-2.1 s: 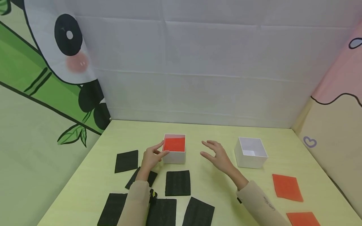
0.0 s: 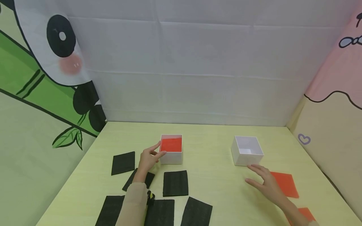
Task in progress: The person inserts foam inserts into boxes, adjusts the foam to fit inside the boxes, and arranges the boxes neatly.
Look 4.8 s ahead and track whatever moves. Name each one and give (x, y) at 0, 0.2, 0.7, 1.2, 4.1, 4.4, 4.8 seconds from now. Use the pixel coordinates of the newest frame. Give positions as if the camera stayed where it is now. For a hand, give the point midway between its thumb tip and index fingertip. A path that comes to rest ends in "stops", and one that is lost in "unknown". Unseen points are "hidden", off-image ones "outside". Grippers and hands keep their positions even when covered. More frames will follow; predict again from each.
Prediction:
right hand: (241, 173) (247, 174) (260, 176) (265, 179) unknown

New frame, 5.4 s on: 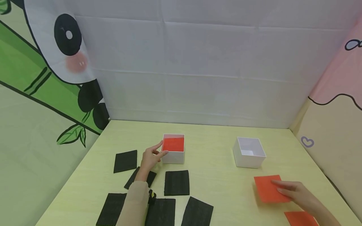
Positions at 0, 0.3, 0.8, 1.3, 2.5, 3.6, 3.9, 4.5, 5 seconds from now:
red square foam sheet: (271, 189) (267, 187) (256, 185) (242, 179) (223, 165) (205, 155) (202, 153) (192, 147) (185, 141)
right hand: (268, 185) (263, 182) (254, 183) (240, 177) (221, 164) (204, 153) (200, 150) (194, 141) (186, 138)

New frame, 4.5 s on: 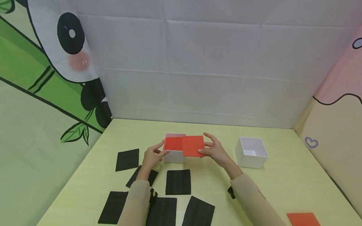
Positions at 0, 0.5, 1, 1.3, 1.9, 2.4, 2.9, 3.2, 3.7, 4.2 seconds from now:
red square foam sheet: (193, 146) (187, 140) (179, 138) (177, 138) (175, 139) stops
right hand: (196, 141) (188, 137) (181, 134) (179, 134) (176, 136) (174, 140) (174, 143) (174, 144) (175, 143) (175, 139)

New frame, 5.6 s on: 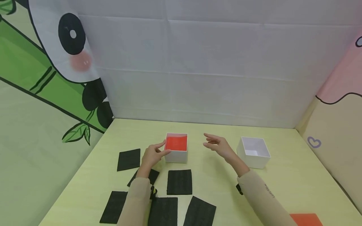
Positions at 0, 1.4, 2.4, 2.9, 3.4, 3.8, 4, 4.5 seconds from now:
right hand: (199, 139) (212, 164) (234, 179) (247, 185) (264, 196) (272, 204) (277, 207) (283, 217)

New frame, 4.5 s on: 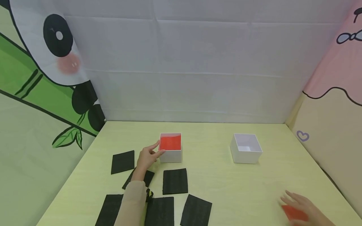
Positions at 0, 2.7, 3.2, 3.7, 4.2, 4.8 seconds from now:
red square foam sheet: (295, 214) hidden hidden (288, 206) (275, 200) (259, 190)

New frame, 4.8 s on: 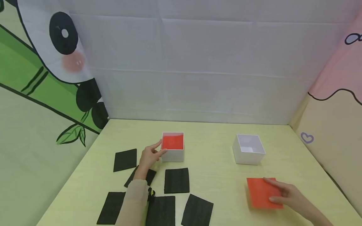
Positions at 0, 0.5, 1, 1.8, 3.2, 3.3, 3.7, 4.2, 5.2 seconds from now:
red square foam sheet: (264, 193) (253, 188) (242, 183) (230, 175) (214, 157) (213, 155) (207, 148) (199, 144) (183, 133)
right hand: (260, 187) (249, 182) (238, 177) (227, 169) (212, 150) (211, 149) (206, 143) (200, 140) (185, 128)

